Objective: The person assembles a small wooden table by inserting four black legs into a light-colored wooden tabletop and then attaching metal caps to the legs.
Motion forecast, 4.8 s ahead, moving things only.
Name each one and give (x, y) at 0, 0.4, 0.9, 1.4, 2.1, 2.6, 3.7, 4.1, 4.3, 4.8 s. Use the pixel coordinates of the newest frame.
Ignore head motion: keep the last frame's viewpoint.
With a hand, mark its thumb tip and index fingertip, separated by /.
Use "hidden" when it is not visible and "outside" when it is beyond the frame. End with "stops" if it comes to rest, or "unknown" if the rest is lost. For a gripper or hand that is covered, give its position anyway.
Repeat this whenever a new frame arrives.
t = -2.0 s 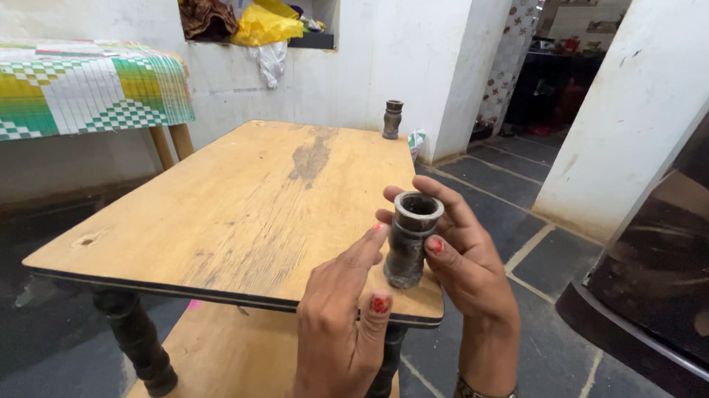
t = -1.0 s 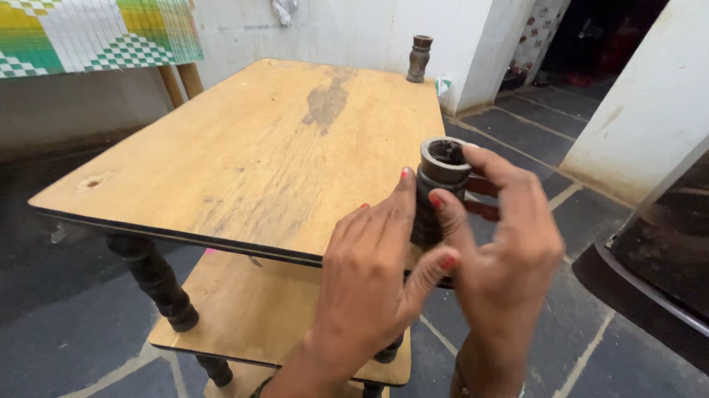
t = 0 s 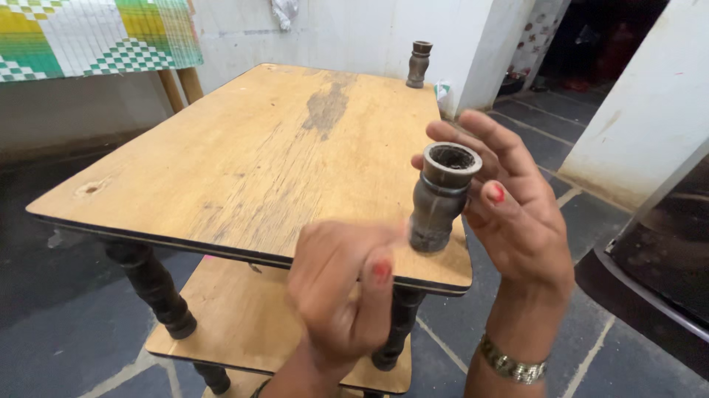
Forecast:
short black turned table leg: (440, 199) (478, 197) (507, 212) (509, 208) (501, 200) (503, 199) (507, 205) (505, 200) (496, 202) (497, 204)
left hand: (388, 256)/(397, 234) (445, 294)/(422, 266) (490, 294)/(487, 280) (489, 284)/(479, 278) (490, 280)/(477, 274) (469, 298)/(441, 278) (472, 306)/(444, 280) (471, 304)/(444, 279) (466, 302)/(443, 280) (467, 311)/(436, 288)
right hand: (491, 187)/(467, 121) (487, 197)/(482, 139) (485, 209)/(501, 174) (536, 219)/(507, 164) (521, 187)/(547, 159) (508, 196)/(491, 141) (539, 173)/(585, 155) (540, 179)/(516, 134) (541, 184)/(507, 134) (516, 172)/(574, 155)

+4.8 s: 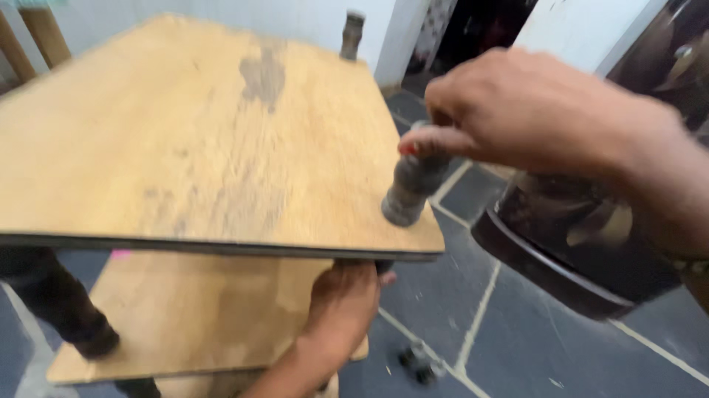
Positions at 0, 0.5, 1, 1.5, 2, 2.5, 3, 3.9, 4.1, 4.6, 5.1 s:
left hand: (393, 282)/(365, 265) (390, 283)/(362, 268) (369, 281)/(362, 271) (373, 287)/(361, 259) (389, 306)/(361, 254) (418, 312)/(378, 281) (391, 253)/(382, 226) (379, 253)/(382, 230) (381, 253)/(385, 230) (377, 251)/(380, 229) (379, 244)/(386, 221)
right hand: (431, 149)/(473, 133) (416, 149)/(452, 135) (449, 165)/(406, 111) (458, 166)/(421, 126) (425, 155)/(391, 105) (429, 148)/(440, 121) (409, 151)/(407, 102) (443, 178)/(399, 131) (446, 170)/(401, 122) (422, 175)/(409, 100) (396, 115)/(438, 133)

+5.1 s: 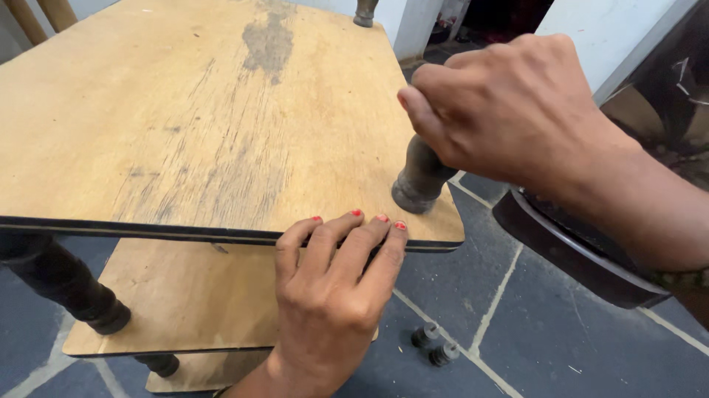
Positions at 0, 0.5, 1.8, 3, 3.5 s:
short black turned table leg: (428, 164) (418, 160) (416, 152) (433, 152) (435, 158)
left hand: (388, 248)/(396, 221) (387, 246)/(388, 224) (393, 235)/(385, 216) (417, 241)/(402, 224) (420, 243)/(405, 226)
right hand: (409, 91)/(461, 112) (409, 182)/(407, 114) (379, 140)/(421, 101) (445, 62)/(424, 67) (440, 63)/(417, 70)

